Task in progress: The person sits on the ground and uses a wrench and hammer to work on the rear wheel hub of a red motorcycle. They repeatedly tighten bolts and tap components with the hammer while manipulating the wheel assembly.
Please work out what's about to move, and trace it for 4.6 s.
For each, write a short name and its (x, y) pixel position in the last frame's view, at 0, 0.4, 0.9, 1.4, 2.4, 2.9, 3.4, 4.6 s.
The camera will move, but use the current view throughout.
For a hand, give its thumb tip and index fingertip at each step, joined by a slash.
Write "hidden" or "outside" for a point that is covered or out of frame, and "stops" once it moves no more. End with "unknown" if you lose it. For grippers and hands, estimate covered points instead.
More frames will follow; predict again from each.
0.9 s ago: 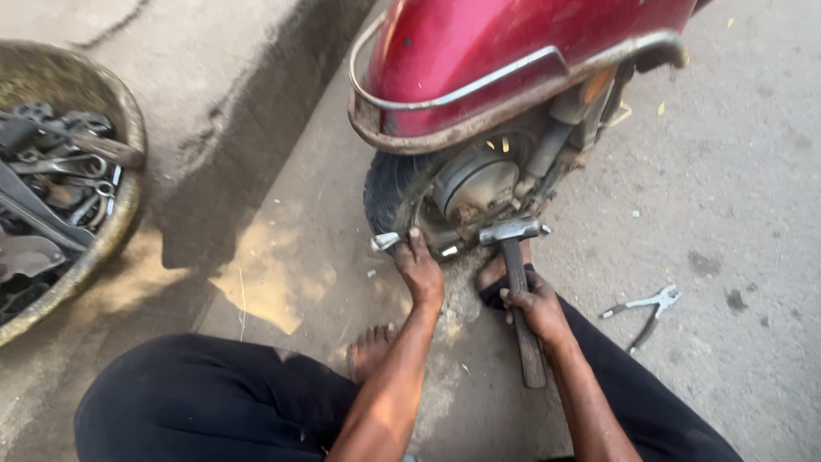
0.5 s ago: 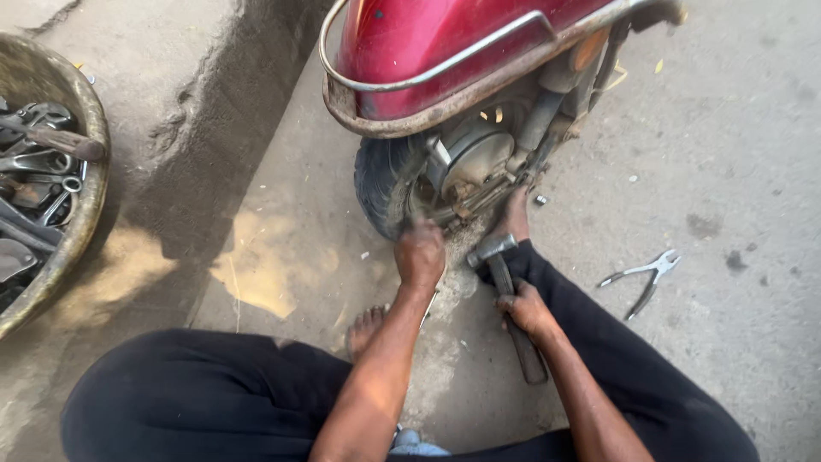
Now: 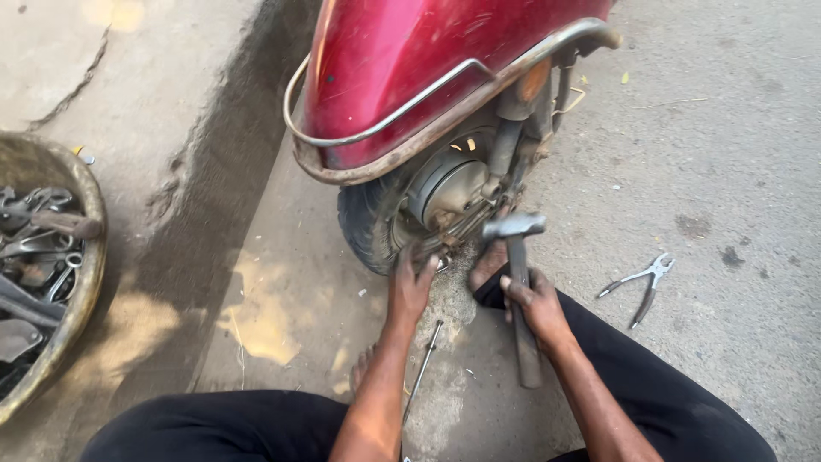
hammer with dark handle: (521, 285) (509, 297) (522, 299) (463, 370) stops
scooter wheel with drum hub: (427, 199) (427, 199) (427, 199) (427, 199) (439, 207) (435, 205) (437, 205) (446, 209)
left hand: (439, 258)/(421, 239) (441, 233)/(437, 231) (444, 250)/(434, 236) (422, 204)/(397, 195) (461, 212)/(458, 167) (462, 230)/(453, 177) (473, 218)/(461, 173) (469, 224)/(457, 190)
right hand: (500, 284)/(507, 278) (496, 292)/(500, 279) (503, 295)/(506, 285) (481, 266)/(477, 270) (498, 221)/(477, 222) (503, 225)/(478, 227) (490, 231)/(465, 236) (532, 209)/(488, 217)

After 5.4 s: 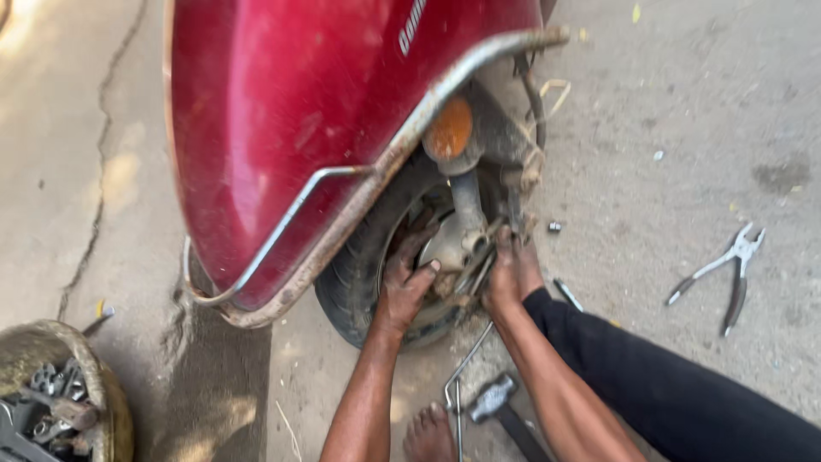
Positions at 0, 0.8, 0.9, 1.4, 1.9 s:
hammer with dark handle: (513, 426) (513, 426) (513, 426) (513, 426) (532, 436)
scooter wheel with drum hub: (421, 254) (433, 239) (428, 244) (429, 247) (437, 237)
left hand: (438, 267)/(437, 229) (452, 276)/(436, 233) (447, 285)/(434, 242) (437, 289)/(423, 244) (499, 323)/(480, 280)
right hand: (512, 225)/(493, 234) (517, 234)/(494, 225) (526, 230)/(499, 222) (505, 246)/(515, 235) (520, 384)/(547, 369)

